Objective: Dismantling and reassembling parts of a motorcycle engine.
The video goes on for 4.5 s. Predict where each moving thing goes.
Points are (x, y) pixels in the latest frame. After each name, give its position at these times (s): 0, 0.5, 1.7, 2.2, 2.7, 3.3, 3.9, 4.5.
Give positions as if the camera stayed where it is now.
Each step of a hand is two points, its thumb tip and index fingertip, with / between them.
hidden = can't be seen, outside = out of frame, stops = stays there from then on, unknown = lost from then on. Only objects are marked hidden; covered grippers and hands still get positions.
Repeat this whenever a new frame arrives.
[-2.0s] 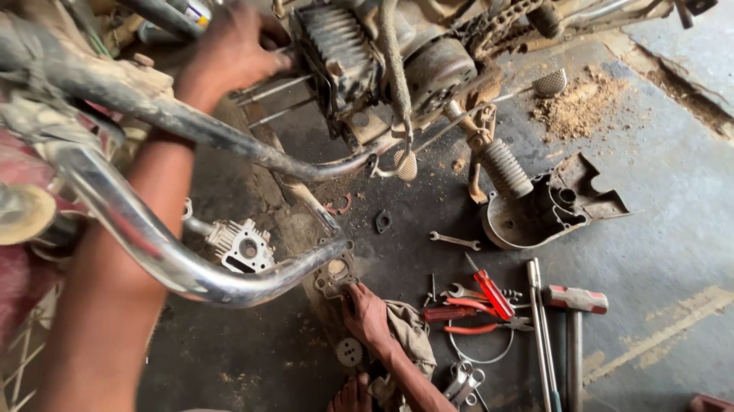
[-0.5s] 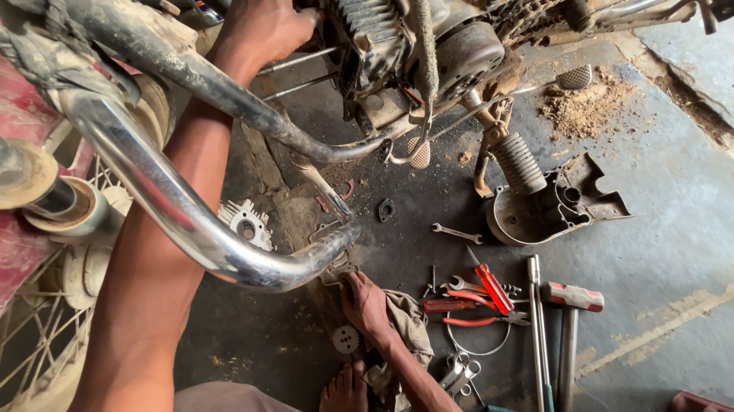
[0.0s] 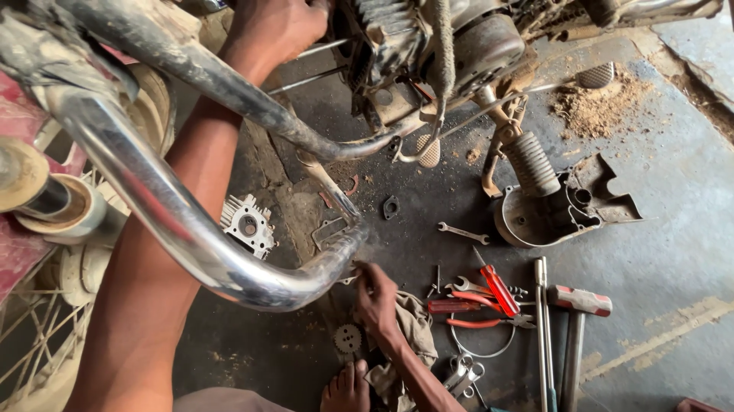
dark metal timing chain: hidden hidden (346, 69) (349, 69) (341, 50) (320, 29) (313, 49) (317, 60)
left hand: (325, 4)/(311, 10) (336, 33)/(322, 14) (336, 102)/(334, 77) (340, 98)/(335, 70) (324, 63)/(326, 48) (298, 40)/(273, 11) (288, 54)/(296, 39) (298, 64)/(321, 32)
right hand: (356, 276)/(352, 266) (356, 129)/(372, 100) (340, 127)/(352, 88) (342, 123)/(350, 91) (341, 126)/(354, 98) (342, 133)/(355, 107) (341, 136)/(347, 115) (341, 139)/(343, 123)

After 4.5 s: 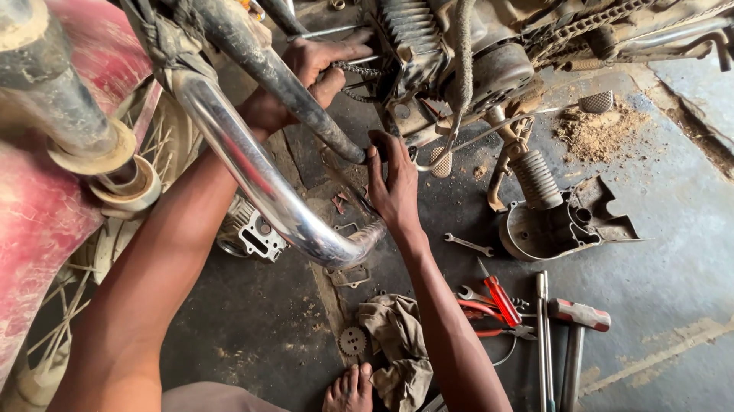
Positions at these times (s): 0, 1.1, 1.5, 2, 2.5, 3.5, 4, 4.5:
dark metal timing chain: (358, 73) (363, 72) (366, 70) (362, 73) (372, 73) (369, 81) (379, 78) (360, 91)
left hand: (341, 75)/(364, 49) (345, 73)/(363, 43) (351, 76)/(365, 46) (347, 78)/(350, 65) (348, 84)/(343, 81) (336, 100)/(350, 87) (347, 99)/(359, 92) (342, 131)/(341, 115)
right hand: (372, 146)/(374, 133) (375, 147)/(372, 135) (378, 147)/(374, 136) (386, 124)/(393, 116) (402, 93)/(410, 98) (399, 93)/(412, 111) (412, 84)/(414, 101) (426, 199)/(423, 197)

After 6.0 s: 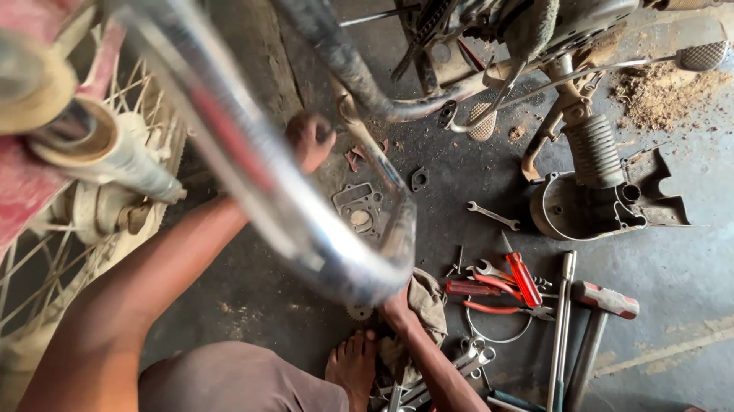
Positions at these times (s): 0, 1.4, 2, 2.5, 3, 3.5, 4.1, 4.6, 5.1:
left hand: (338, 146)/(330, 133) (302, 8)/outside (293, 2)/outside outside/(290, 7) outside (306, 15)/outside (319, 15)/(323, 17) (306, 27)/(314, 27) (246, 124)/(255, 120)
right hand: (369, 269)/(370, 264) (367, 270)/(367, 269) (353, 274)/(361, 261) (355, 276)/(361, 266) (354, 277)/(361, 267) (358, 272)/(364, 267) (364, 268)/(368, 270) (368, 266)/(366, 274) (361, 280)/(367, 268)

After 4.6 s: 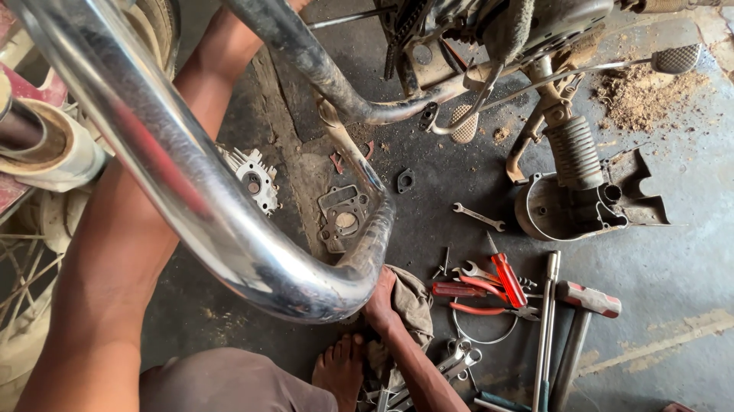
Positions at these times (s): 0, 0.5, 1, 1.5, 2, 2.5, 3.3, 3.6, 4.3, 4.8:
left hand: (291, 32)/(299, 31) (232, 127)/(241, 123) (208, 155)/(219, 148) (201, 106)/(215, 95) (301, 22)/(320, 5) (312, 32)/(333, 13) (361, 51)/outside (363, 62)/(359, 4) (360, 62)/(347, 2) (340, 72)/(348, 37)
right hand: (357, 267)/(355, 275) (350, 281)/(356, 268) (351, 284)/(356, 271) (353, 282)/(358, 270) (355, 277)/(358, 266) (350, 274)/(354, 264) (342, 282)/(354, 277) (354, 273)/(357, 280) (351, 274)/(356, 277) (354, 270)/(361, 257)

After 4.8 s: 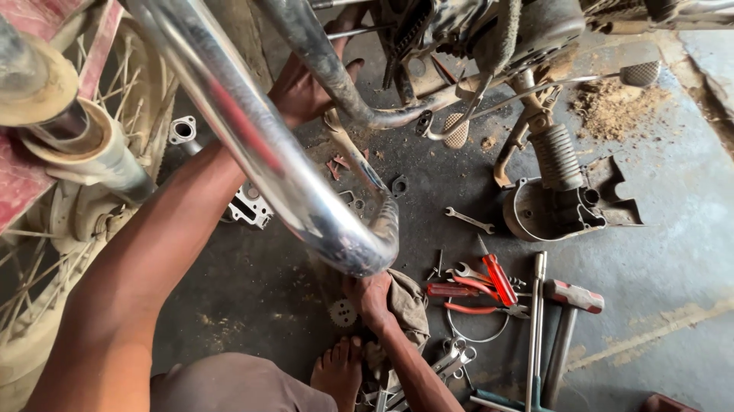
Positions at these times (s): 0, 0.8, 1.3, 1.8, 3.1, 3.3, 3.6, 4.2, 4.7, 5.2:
silver cylinder head with intake pipe: (249, 206) (249, 206) (249, 206) (249, 206) (259, 266) (260, 280) (260, 283) (261, 282) (261, 292) (260, 277)
grey-beige cloth rag: (407, 314) (407, 314) (407, 314) (407, 314) (407, 314) (407, 314) (402, 326) (428, 318) (439, 299) (439, 299)
left hand: (337, 72)/(345, 39) (304, 95)/(315, 88) (316, 85)/(324, 90) (296, 118)/(296, 104) (212, 237)/(211, 235) (215, 262)/(217, 259) (220, 257)/(231, 256) (221, 261)/(229, 258) (319, 323)/(323, 317) (211, 256)/(222, 256)
right hand: (348, 270)/(354, 257) (352, 271)/(359, 253) (356, 262)/(360, 253) (352, 263)/(354, 255) (349, 277)/(351, 270) (346, 283)/(347, 277) (387, 256)/(386, 254) (440, 254)/(446, 255) (391, 251)/(387, 240) (363, 250)/(358, 247)

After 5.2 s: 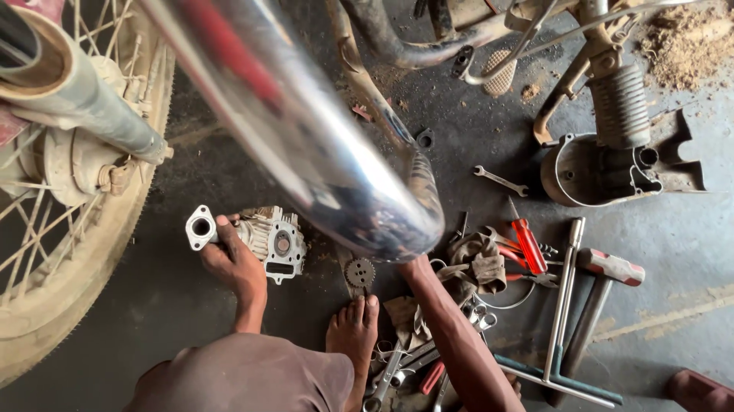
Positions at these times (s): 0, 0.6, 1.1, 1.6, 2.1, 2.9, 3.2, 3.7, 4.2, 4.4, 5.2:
thin metal engine gasket: hidden hidden hidden hidden hidden (447, 193) (435, 213) (366, 243) (384, 238) (400, 238) (377, 251)
thin metal engine gasket: hidden hidden hidden hidden hidden hidden hidden (361, 249) (364, 253) (357, 263) (365, 255)
left hand: (220, 218)/(231, 218) (221, 217)/(234, 218) (222, 217)/(229, 217) (223, 216)/(235, 219) (226, 221)/(236, 222) (238, 242)/(207, 234) (284, 253)/(255, 239) (357, 242)/(364, 236) (354, 240)/(360, 231) (350, 244)/(357, 242) (345, 246)/(353, 236)
right hand: (380, 217)/(374, 215) (403, 233)/(396, 229) (418, 234)/(410, 230) (389, 201)/(381, 197) (433, 177)/(424, 170) (471, 189)/(473, 190) (456, 193)/(456, 197) (385, 236)/(386, 227) (408, 219)/(406, 217) (416, 215)/(413, 216) (399, 226)/(393, 221)

